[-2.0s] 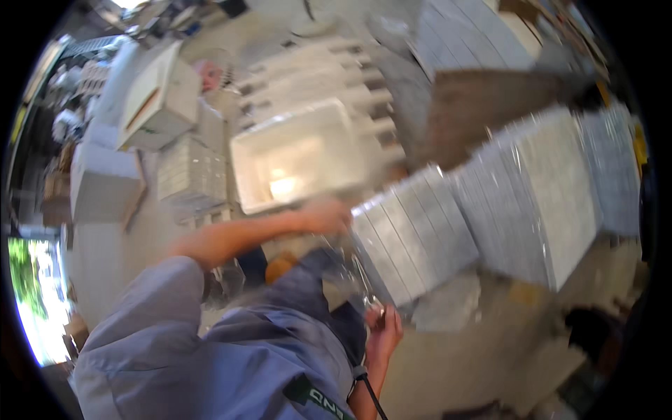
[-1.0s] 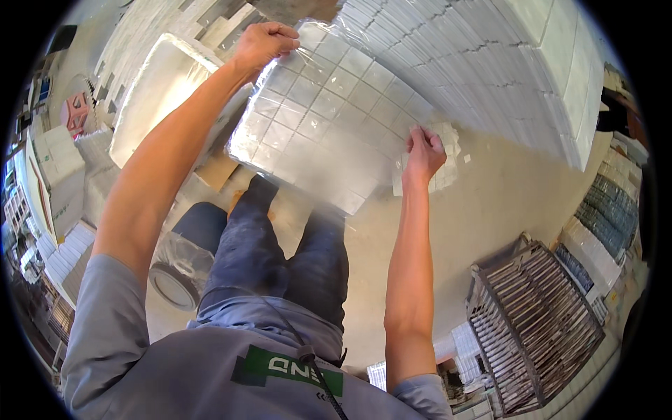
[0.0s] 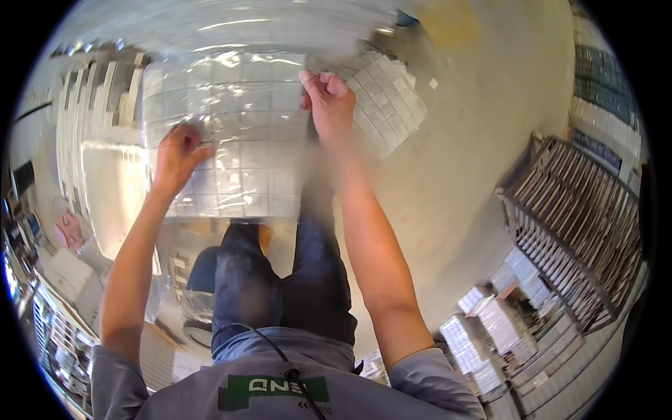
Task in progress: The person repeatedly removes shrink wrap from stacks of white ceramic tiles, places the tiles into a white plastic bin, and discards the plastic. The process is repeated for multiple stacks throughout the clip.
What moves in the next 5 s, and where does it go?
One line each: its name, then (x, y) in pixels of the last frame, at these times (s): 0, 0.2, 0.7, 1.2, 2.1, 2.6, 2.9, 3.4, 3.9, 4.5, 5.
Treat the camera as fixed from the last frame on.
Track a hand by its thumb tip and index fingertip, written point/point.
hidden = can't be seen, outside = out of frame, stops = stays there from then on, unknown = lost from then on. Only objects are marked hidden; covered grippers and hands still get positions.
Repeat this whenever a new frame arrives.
clear plastic sheet: (226, 136) (205, 141) (172, 165) (178, 150) (246, 108) (246, 108) hidden hidden hidden hidden hidden
white mosaic tile sheet: (380, 105) (380, 105) (362, 106) (371, 108) (436, 334) (263, 227) (226, 164) (226, 139) (233, 131) stops
left hand: (205, 152)/(192, 145) (189, 158)/(179, 150) (168, 170)/(155, 164) (174, 166)/(163, 159) (304, 239)/(308, 179) (213, 247)/(220, 237) (190, 212)/(195, 206) (190, 194)/(196, 191) (189, 192)/(194, 190) (188, 193)/(170, 178) (201, 192)/(174, 176)
right hand: (309, 78)/(310, 86) (365, 110)/(364, 112) (404, 112)/(417, 122) (410, 112)/(411, 113) outside/(500, 405) (406, 258)/(430, 212) (286, 87)/(299, 75) (280, 64)/(298, 56) (318, 63)/(329, 58) (303, 158)/(326, 137) (303, 151)/(334, 133)

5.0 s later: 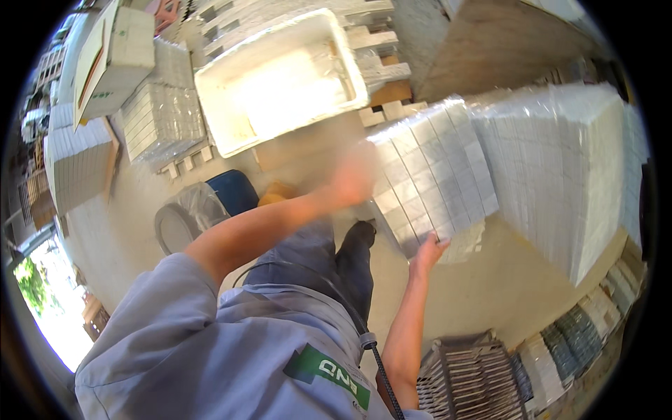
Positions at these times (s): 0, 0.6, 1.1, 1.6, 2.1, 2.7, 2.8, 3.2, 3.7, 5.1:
clear plastic sheet: hidden (310, 99) (311, 91) (285, 89) (242, 109) (247, 112) (234, 102) (243, 74) (216, 139) (331, 254)
left hand: (371, 175)/(370, 144) (293, 96)/(290, 86) (288, 87)/(288, 87) (262, 88)/(259, 89) (248, 83)/(239, 82) (238, 94)/(232, 93) (227, 82)/(221, 83) (202, 65)/(200, 70) (166, 83)/(175, 83) (330, 159)/(354, 145)
right hand: (435, 229)/(448, 235) (387, 302)/(384, 302) (380, 284)/(379, 283) (375, 263)/(374, 259) (385, 270)/(385, 265) (378, 258)/(377, 254) (381, 256)/(380, 252) (370, 228)/(368, 221) (279, 174)/(295, 110) (372, 200)/(345, 195)

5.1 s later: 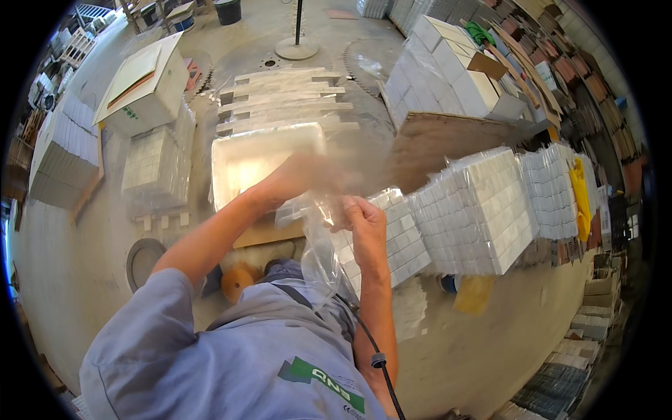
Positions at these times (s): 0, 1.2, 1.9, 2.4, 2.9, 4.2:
clear plastic sheet: (323, 236) (379, 238) (366, 286) (344, 275) (372, 243) (375, 250)
left hand: (335, 175)/(342, 176) (303, 184)/(304, 159) (366, 253)/(367, 253) (340, 231)/(337, 229) (388, 208)/(388, 206) (365, 239)/(369, 229)
right hand: (351, 197)/(335, 201) (418, 246)/(401, 248) (410, 308)/(396, 305) (361, 308)/(355, 306) (404, 282)/(401, 282) (417, 276)/(410, 278)

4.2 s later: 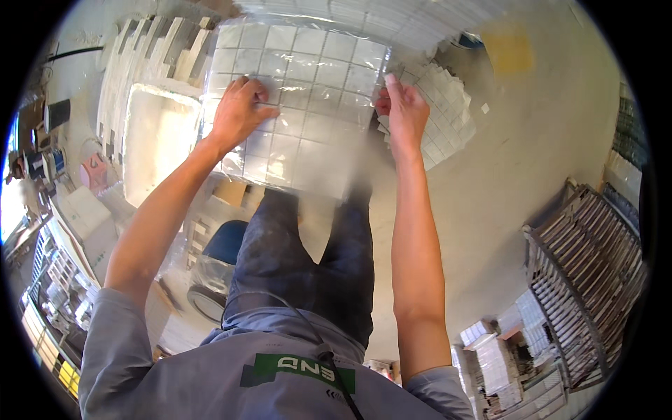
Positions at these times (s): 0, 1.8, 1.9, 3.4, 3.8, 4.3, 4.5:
white mosaic tile sheet: (433, 113) (434, 180) (444, 236) (277, 110) (290, 98) (286, 100) (283, 102)
left hand: (270, 111)/(261, 98) (269, 100)/(261, 92) (270, 95)/(267, 86) (243, 142)/(245, 136) (244, 143)/(243, 136) (239, 155)/(228, 136) (238, 153)/(223, 133)
right hand: (393, 81)/(389, 90) (467, 216)/(467, 208) (489, 275)/(491, 263) (366, 45)/(371, 46) (398, 63)/(404, 63) (371, 144)/(394, 134) (368, 138)/(396, 131)

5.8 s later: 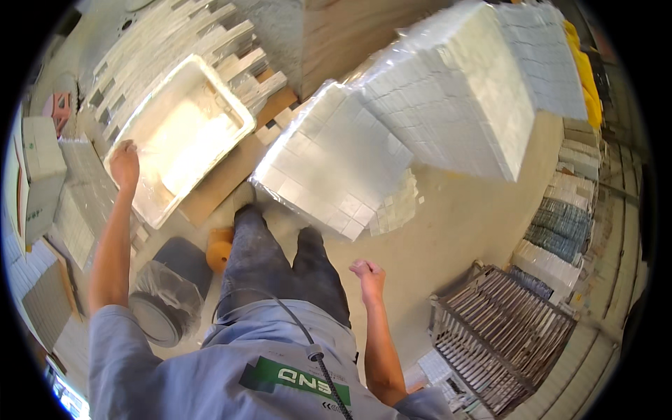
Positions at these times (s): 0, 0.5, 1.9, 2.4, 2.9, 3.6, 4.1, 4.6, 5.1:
clear plastic sheet: (158, 168) (249, 189) (433, 207) (388, 211) (340, 240) (285, 250) (281, 235) (334, 178) (334, 172)
left hand: (136, 149)/(138, 142) (230, 156)/(215, 162) (416, 182)/(447, 173) (328, 163)/(339, 153) (265, 203)/(270, 192) (227, 246)/(230, 236) (237, 212)/(237, 215) (302, 138)/(302, 138) (307, 124)/(305, 126)
right hand: (359, 261)/(356, 260) (299, 245)/(320, 198) (430, 224)/(438, 213) (433, 251)/(436, 240) (392, 270)/(394, 261) (324, 277)/(322, 271) (318, 256)/(315, 253) (384, 199)/(388, 188) (398, 194)/(389, 193)

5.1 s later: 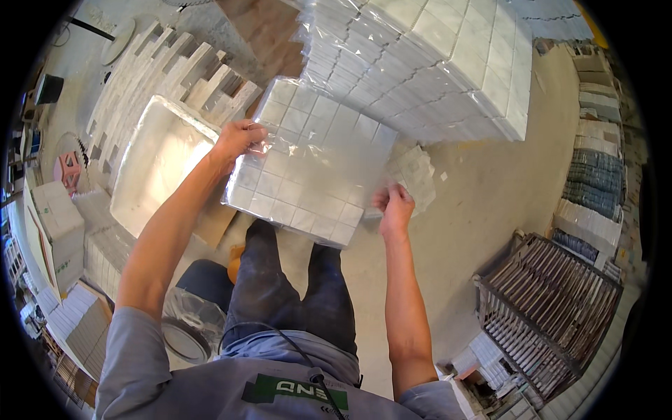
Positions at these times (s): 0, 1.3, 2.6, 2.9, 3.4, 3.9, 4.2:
clear plastic sheet: (310, 173) (310, 164) (286, 163) (267, 163) (258, 164) (270, 164) (294, 162)
white mosaic tile sheet: (410, 178) (410, 178) (410, 178) (394, 179) (393, 183) (407, 176) (410, 200)
left hand: (265, 131)/(266, 133) (267, 93)/(263, 94) (269, 164)/(261, 157) (254, 166)/(247, 159) (253, 169)/(244, 161) (260, 167)/(253, 159) (277, 163)/(268, 155)
right hand: (392, 181)/(383, 181) (390, 143)/(392, 146) (396, 213)/(395, 214) (414, 203)/(421, 209) (426, 198)/(430, 204) (414, 212)/(414, 208) (414, 233)/(416, 226)

